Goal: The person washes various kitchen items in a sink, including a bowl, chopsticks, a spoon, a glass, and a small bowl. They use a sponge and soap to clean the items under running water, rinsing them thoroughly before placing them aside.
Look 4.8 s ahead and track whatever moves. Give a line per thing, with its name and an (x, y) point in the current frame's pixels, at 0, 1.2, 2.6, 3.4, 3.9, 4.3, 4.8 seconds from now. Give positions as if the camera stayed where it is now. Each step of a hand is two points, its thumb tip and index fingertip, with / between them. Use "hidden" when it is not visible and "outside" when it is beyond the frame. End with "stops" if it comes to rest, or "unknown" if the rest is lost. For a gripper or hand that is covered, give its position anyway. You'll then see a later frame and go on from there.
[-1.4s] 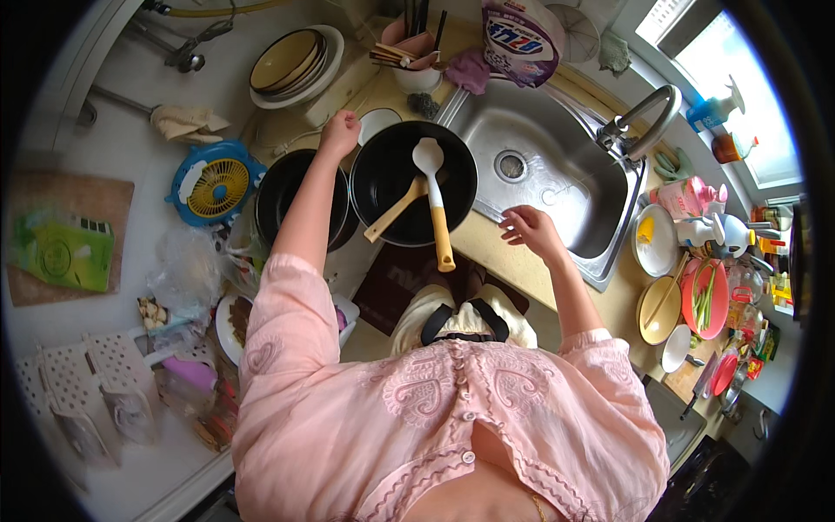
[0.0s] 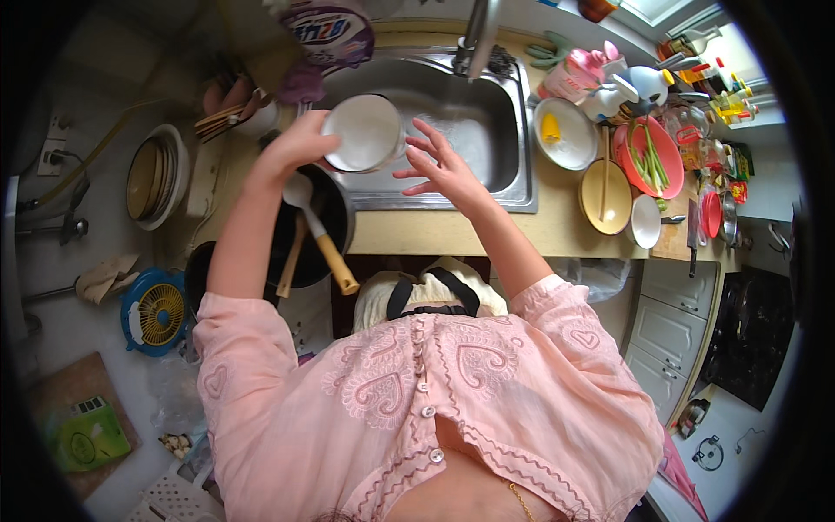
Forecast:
small white bowl with dark rim: (361, 133) (462, 148) (458, 126) (468, 138) (464, 129) (462, 129) (461, 136)
left hand: (339, 141)/(353, 129) (449, 140)/(442, 128) (442, 123)/(429, 116) (456, 136)/(455, 130) (450, 135)/(455, 130) (447, 126)/(447, 130) (452, 122)/(447, 117)
right hand: (412, 151)/(417, 128) (477, 141)/(471, 126) (471, 130)/(475, 112) (480, 122)/(478, 118) (475, 132)/(486, 111) (476, 128)/(481, 114) (472, 132)/(473, 118)

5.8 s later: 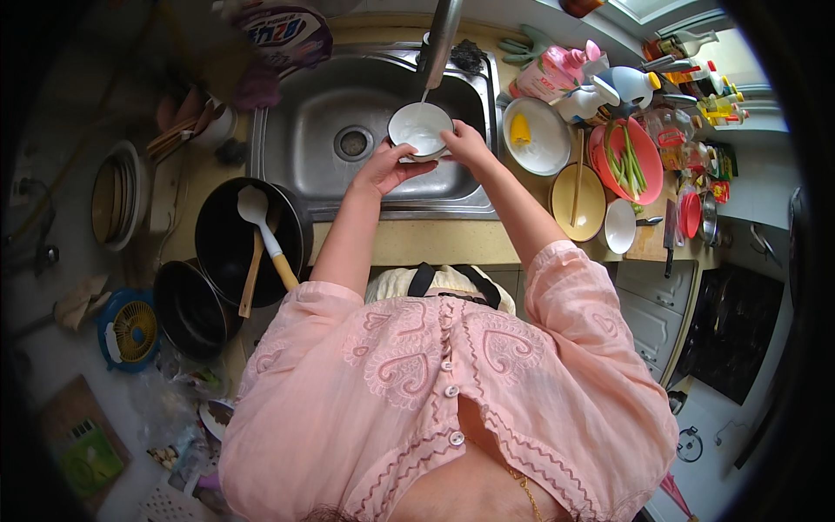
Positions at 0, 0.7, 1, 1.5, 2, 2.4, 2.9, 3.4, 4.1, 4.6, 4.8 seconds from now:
small white bowl with dark rim: (420, 132) (403, 137) (413, 137) (406, 134) (411, 147) (407, 138) (421, 131) (428, 133) (425, 139) (432, 145) (422, 137)
left hand: (414, 142)/(416, 135) (406, 151)/(400, 136) (411, 152)/(401, 134) (402, 149)/(387, 130) (402, 160)/(387, 138) (401, 158)/(402, 136) (410, 137)/(402, 139) (416, 135)/(408, 124) (413, 140)/(406, 123) (418, 137)/(419, 123) (407, 130)/(401, 126)
right hand: (443, 131)/(444, 123) (399, 156)/(389, 155) (419, 135)/(413, 129) (435, 163)/(416, 160) (440, 166)/(415, 155) (436, 131)/(442, 106) (436, 139)/(448, 110) (442, 131)/(449, 119) (432, 143)/(443, 117) (441, 135)/(436, 124) (434, 125)/(451, 120)

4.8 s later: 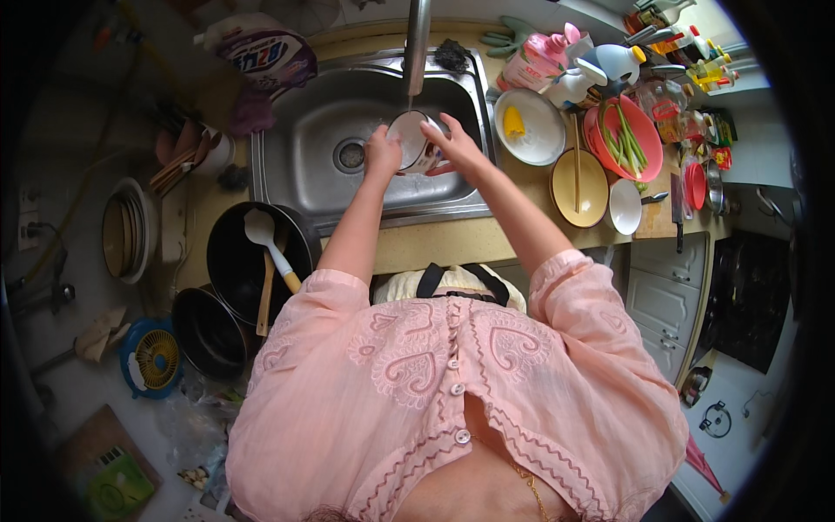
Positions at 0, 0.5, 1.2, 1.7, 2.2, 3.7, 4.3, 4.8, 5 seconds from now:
small white bowl with dark rim: (415, 142) (411, 140) (404, 152) (411, 137) (417, 133) (419, 137) (388, 133) (391, 137) (388, 130)
right hand: (423, 129)/(441, 121) (418, 139)/(428, 124) (415, 123)/(416, 125) (418, 136)/(432, 112) (416, 129)/(445, 110) (424, 136)/(431, 113) (382, 124)/(384, 103) (397, 114)/(401, 107) (387, 130)/(394, 110)

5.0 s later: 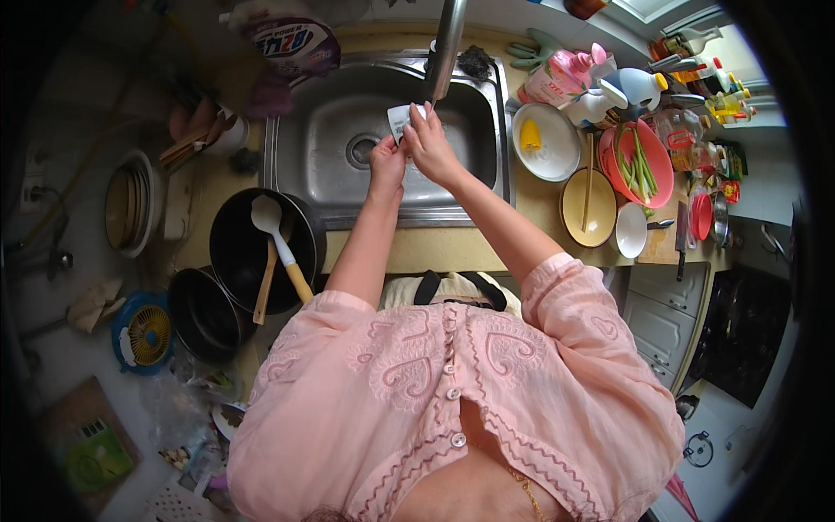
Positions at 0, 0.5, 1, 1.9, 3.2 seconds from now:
small white bowl with dark rim: (408, 129) (428, 143) (411, 126) (417, 138) (414, 140)
left hand: (410, 134)/(413, 130) (425, 148)/(427, 144) (424, 147)/(420, 142) (386, 125)/(422, 121) (384, 123)/(416, 118)
right hand: (407, 130)/(417, 110) (421, 104)/(420, 116) (431, 127)/(426, 121) (411, 138)/(416, 137) (425, 184)/(413, 171)

